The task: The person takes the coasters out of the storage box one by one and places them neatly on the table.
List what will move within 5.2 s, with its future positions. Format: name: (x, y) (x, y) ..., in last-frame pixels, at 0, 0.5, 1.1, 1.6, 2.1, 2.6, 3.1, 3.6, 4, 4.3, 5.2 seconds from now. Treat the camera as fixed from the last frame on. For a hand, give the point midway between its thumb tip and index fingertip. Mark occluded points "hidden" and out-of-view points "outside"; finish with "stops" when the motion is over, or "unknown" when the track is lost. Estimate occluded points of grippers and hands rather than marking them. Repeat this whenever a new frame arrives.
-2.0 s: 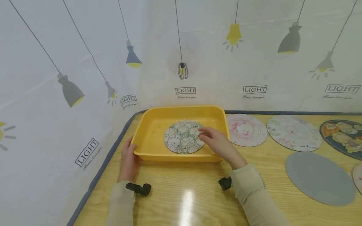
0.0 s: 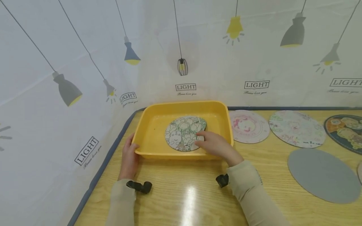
right hand: (195, 137) (193, 137) (195, 135) (195, 137) (196, 140) (196, 144) (197, 142) (195, 144) (200, 142) stops

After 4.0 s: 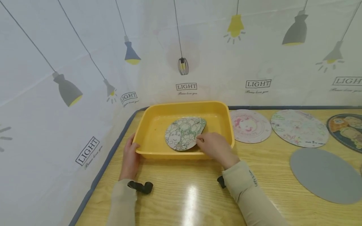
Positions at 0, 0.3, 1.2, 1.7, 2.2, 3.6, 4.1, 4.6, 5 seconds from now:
round coaster with green tulip and bunny print: (185, 133) (187, 134) (190, 136) (191, 136) (190, 134) (191, 130) stops
right hand: (200, 142) (200, 142) (200, 142) (199, 139) (200, 134) (203, 128) stops

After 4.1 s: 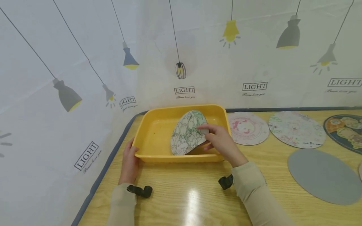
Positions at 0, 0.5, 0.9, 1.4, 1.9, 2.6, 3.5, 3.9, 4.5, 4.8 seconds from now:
round coaster with green tulip and bunny print: (189, 132) (188, 132) (187, 132) (185, 131) (188, 127) (192, 127) (194, 127) (197, 129) (201, 130) (200, 130)
right hand: (200, 131) (200, 131) (199, 130) (202, 127) (205, 125) (212, 122) (214, 124) (217, 125) (221, 126) (220, 125)

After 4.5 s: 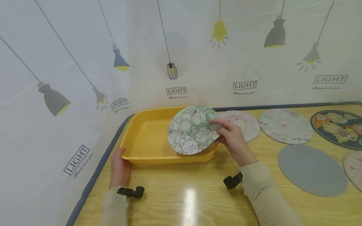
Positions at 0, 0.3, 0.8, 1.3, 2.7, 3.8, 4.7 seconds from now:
round coaster with green tulip and bunny print: (193, 130) (192, 129) (196, 132) (202, 133) (230, 141) (239, 153) (241, 159)
right hand: (212, 125) (212, 124) (216, 124) (224, 126) (248, 133) (253, 139) (254, 145)

